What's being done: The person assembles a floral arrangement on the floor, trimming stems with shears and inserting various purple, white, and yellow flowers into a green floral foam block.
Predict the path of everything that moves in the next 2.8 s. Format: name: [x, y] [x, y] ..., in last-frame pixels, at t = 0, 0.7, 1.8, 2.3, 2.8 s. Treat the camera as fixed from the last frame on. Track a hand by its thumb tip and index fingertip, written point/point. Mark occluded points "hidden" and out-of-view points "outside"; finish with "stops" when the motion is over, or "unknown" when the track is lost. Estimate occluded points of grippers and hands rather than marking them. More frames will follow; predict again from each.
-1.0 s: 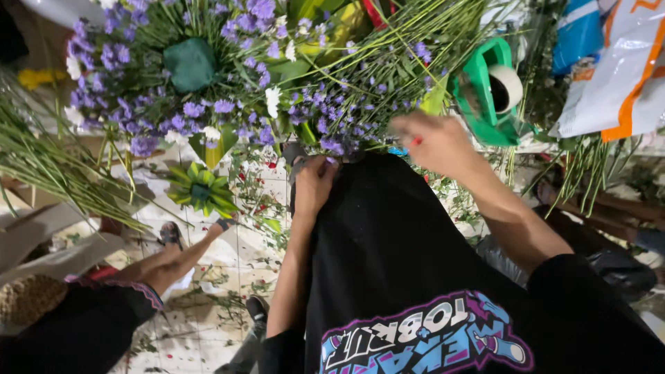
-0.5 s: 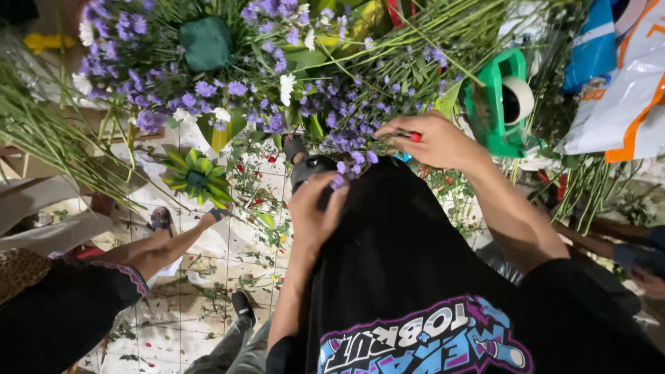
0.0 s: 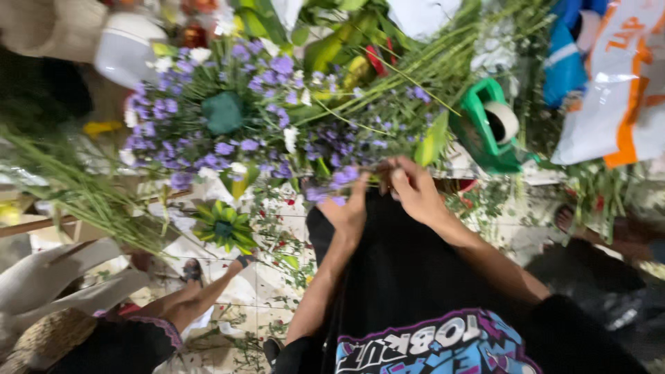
purple flower sprig: [337, 183] [231, 56] hidden hidden hidden
red-handled shears: [387, 175] [352, 174] hidden hidden hidden
left hand: [373, 173]/[355, 180] [228, 75]/[223, 76] unknown
right hand: [395, 164]/[384, 162] [349, 174]/[361, 192] unknown

